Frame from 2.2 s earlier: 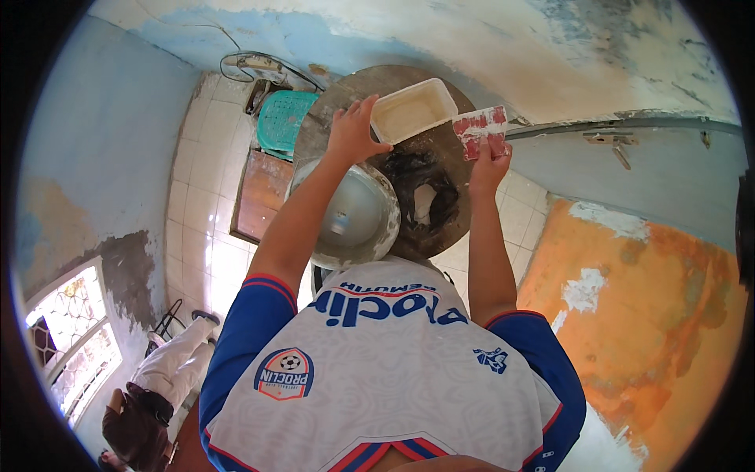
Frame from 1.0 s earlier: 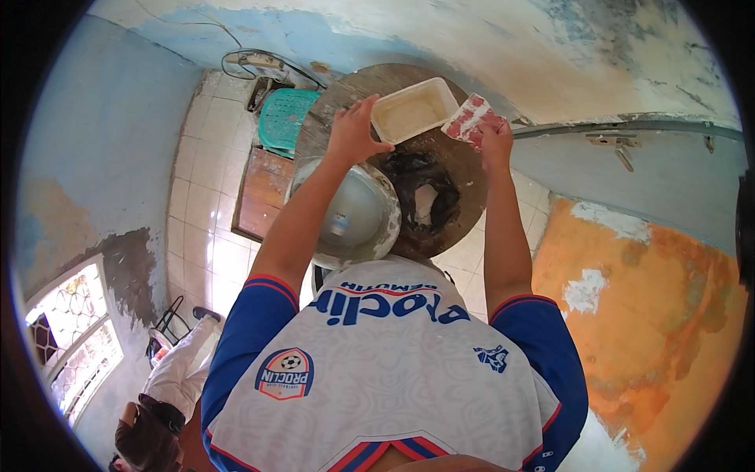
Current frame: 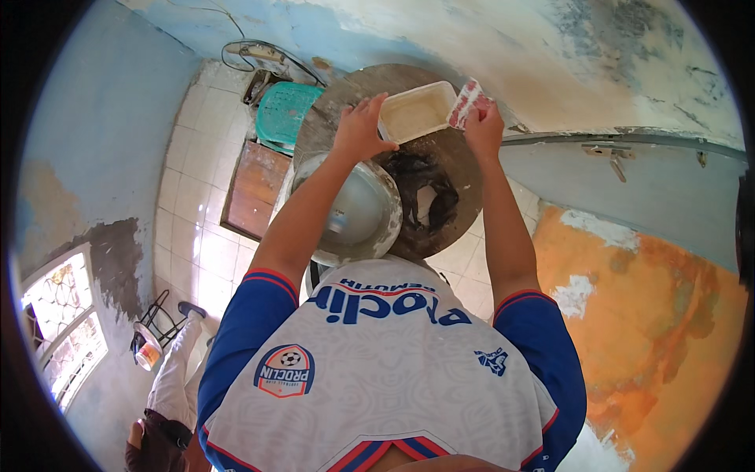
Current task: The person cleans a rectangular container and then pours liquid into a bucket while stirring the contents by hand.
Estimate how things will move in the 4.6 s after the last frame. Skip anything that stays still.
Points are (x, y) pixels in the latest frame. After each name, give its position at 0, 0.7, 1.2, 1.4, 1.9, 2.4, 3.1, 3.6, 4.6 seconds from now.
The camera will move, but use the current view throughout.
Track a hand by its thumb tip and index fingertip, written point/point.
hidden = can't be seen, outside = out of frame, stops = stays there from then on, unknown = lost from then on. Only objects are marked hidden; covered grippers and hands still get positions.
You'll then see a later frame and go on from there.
red plaster-stained scraper: (467, 105) (435, 110) (420, 99) (413, 113) (413, 121) (412, 131) (411, 130) (413, 130) (445, 110)
left hand: (395, 146)/(385, 95) (395, 147)/(382, 94) (397, 148)/(383, 94) (397, 147)/(380, 85) (397, 150)/(381, 85) (399, 151)/(384, 88) (397, 150)/(382, 88) (398, 150)/(384, 88) (399, 171)/(381, 117)
right hand: (475, 105)/(479, 103) (442, 98)/(443, 100) (431, 105)/(435, 101) (432, 112)/(427, 106) (423, 118)/(416, 120) (418, 126)/(421, 129) (413, 129)/(417, 130) (421, 128)/(421, 126) (458, 122)/(453, 111)

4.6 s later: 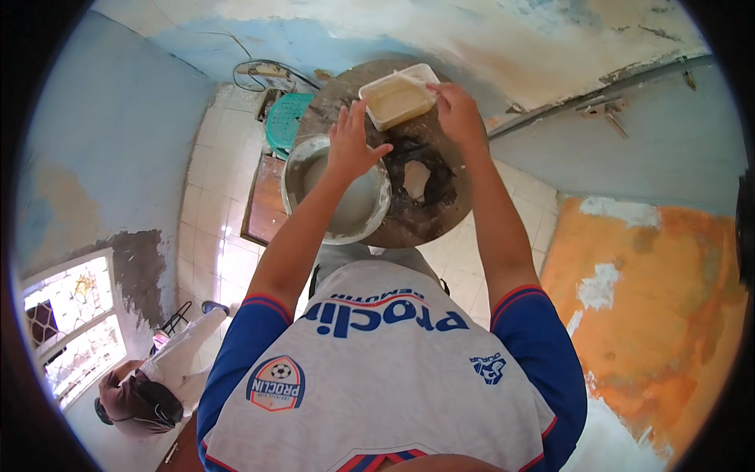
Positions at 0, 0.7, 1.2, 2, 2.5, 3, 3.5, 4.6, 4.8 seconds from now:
red plaster-stained scraper: (419, 85) (450, 178) (430, 173) (432, 182) stops
left hand: (388, 150)/(362, 100) (391, 221)/(367, 178) (350, 225)/(327, 188) (343, 189)/(343, 188) (338, 195)/(337, 192) (331, 194)/(333, 192) (344, 196)/(345, 196) (336, 179)/(339, 179) (334, 180)/(338, 180)
right hand: (436, 96)/(429, 86) (451, 192)/(450, 184) (429, 175)/(437, 178) (375, 196)/(380, 196) (357, 197)/(367, 203) (353, 196)/(366, 200) (348, 198)/(375, 200) (343, 209)/(350, 201) (336, 214)/(346, 201)

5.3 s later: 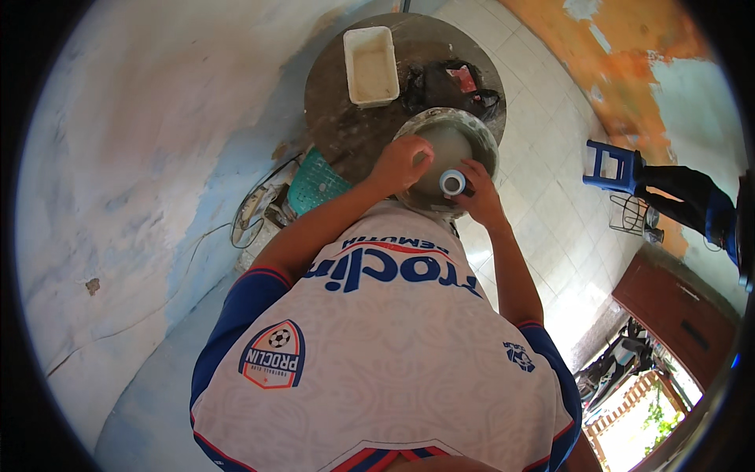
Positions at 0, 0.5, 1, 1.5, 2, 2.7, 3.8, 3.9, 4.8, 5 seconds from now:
white rectangular plastic container: (372, 66) (372, 66) (372, 66) (363, 83) (351, 137) (351, 143) stops
small blue and white milk bottle: (454, 184) (451, 184) (448, 180) (447, 177) (456, 169) (466, 161) (480, 160) (480, 157) (480, 162) (481, 165)
left hand: (430, 161)/(430, 156) (406, 123)/(406, 126) (380, 99)/(381, 107) (358, 118)/(357, 125) (339, 172)/(340, 178) (337, 180)/(354, 188) (424, 173)/(411, 169) (422, 173)/(410, 168) (426, 180)/(420, 168) (431, 171)/(427, 166)
right hand: (449, 197)/(452, 169) (440, 196)/(451, 172) (439, 195)/(448, 171) (438, 190)/(448, 165) (443, 178)/(457, 157) (455, 169)/(470, 146) (487, 171)/(477, 142) (486, 170)/(476, 141) (486, 173)/(475, 146) (488, 178)/(475, 151)

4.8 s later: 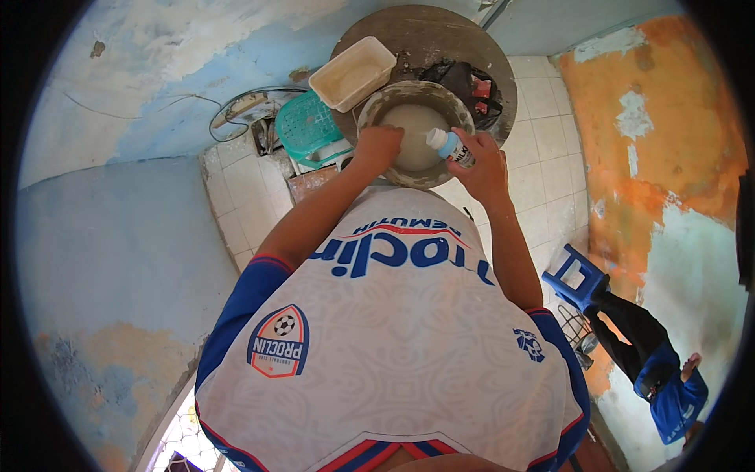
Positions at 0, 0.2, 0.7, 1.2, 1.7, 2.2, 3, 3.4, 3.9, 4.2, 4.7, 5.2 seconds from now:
white rectangular plastic container: (353, 74) (353, 74) (353, 74) (353, 74) (353, 74) (361, 70) (368, 75) (369, 72) (373, 75) stops
small blue and white milk bottle: (452, 149) (450, 152) (451, 150) (461, 144) (453, 137) (433, 113) (381, 87) (379, 82) (385, 70) (385, 68) (394, 72) (417, 66)
left hand: (396, 149)/(398, 137) (406, 148)/(406, 143) (404, 146)/(403, 142) (409, 152)/(407, 143) (420, 146)/(422, 131) (363, 85)/(354, 60) (348, 112)/(339, 63) (345, 104)/(343, 55) (348, 106)/(334, 54) stops
right hand: (451, 162)/(455, 132) (450, 167)/(452, 136) (452, 166)/(454, 134) (452, 161)/(463, 127) (443, 156)/(459, 125) (421, 127)/(442, 97) (374, 103)/(387, 71) (373, 99)/(384, 67) (381, 87)/(391, 53) (381, 86)/(391, 52) (388, 89)/(399, 57) (411, 82)/(423, 51)

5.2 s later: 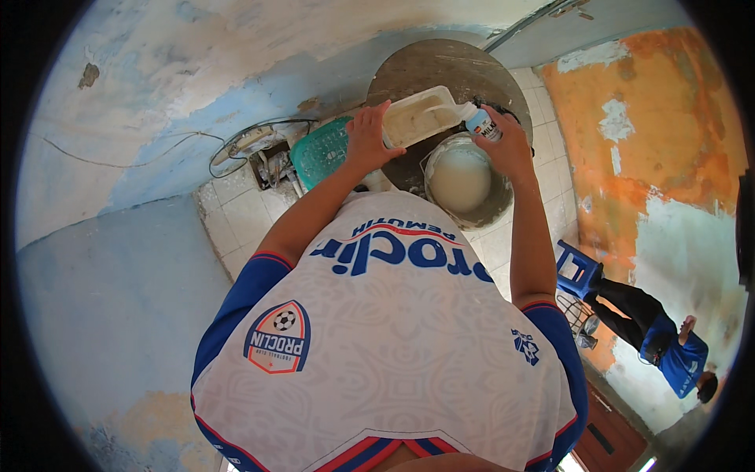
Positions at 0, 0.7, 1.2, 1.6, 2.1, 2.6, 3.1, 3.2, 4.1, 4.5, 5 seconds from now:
small blue and white milk bottle: (480, 123) (472, 139) (474, 133) (483, 127) (471, 131) (471, 132) (469, 130) (462, 131) (452, 132) (478, 164) (461, 174)
left hand: (400, 151)/(388, 102) (401, 152)/(388, 103) (402, 152)/(388, 103) (401, 152)/(387, 103) (402, 153)/(387, 103) (402, 153)/(387, 103) (402, 153)/(387, 103) (401, 153)/(386, 103) (401, 153)/(386, 105) (407, 157)/(376, 106) (399, 155)/(376, 117)
right hand: (476, 138)/(484, 107) (468, 157)/(473, 120) (470, 149)/(474, 114) (480, 143)/(485, 111) (470, 146)/(473, 112) (471, 149)/(472, 116) (468, 147)/(469, 114) (465, 148)/(465, 115) (453, 149)/(458, 118) (469, 172)/(479, 149) (479, 197)/(489, 172)

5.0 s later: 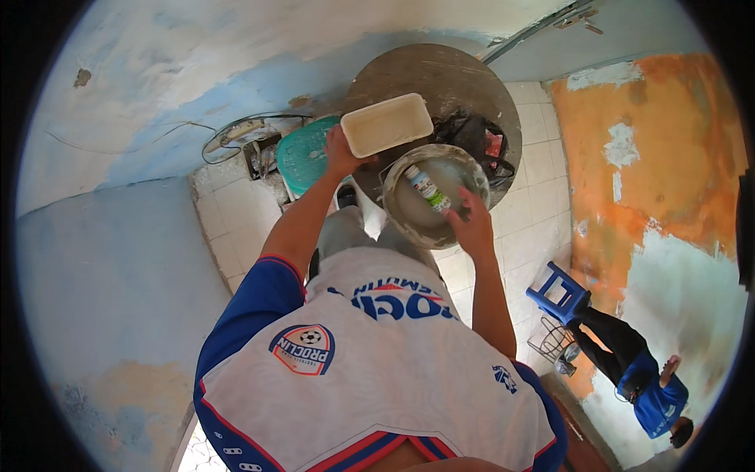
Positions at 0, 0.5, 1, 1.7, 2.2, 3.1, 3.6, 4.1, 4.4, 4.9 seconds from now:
white rectangular plastic container: (387, 125) (369, 117) (357, 140) (436, 238) (460, 211) (449, 200) (433, 197) (440, 198) (437, 195) (414, 190)
red plaster-stained scraper: (493, 143) (493, 143) (493, 143) (493, 143) (493, 143) (484, 141) (479, 141) (497, 140) (499, 144) (544, 154)
left hand: (373, 163)/(353, 122) (372, 148)/(339, 128) (376, 191)/(319, 164) (418, 266)/(392, 228) (386, 237)/(359, 202) (424, 244)/(416, 210) (423, 248)/(410, 215) (425, 248)/(407, 217) (418, 244)/(403, 212) (390, 232)/(345, 194)
right hand: (444, 215)/(460, 190) (468, 217)/(476, 195) (478, 148)/(471, 133) (489, 220)/(489, 217) (506, 221)/(508, 219) (513, 174)/(511, 175) (477, 147)/(482, 148) (493, 144)/(498, 142) (506, 147)/(504, 140) (560, 156)/(563, 147)

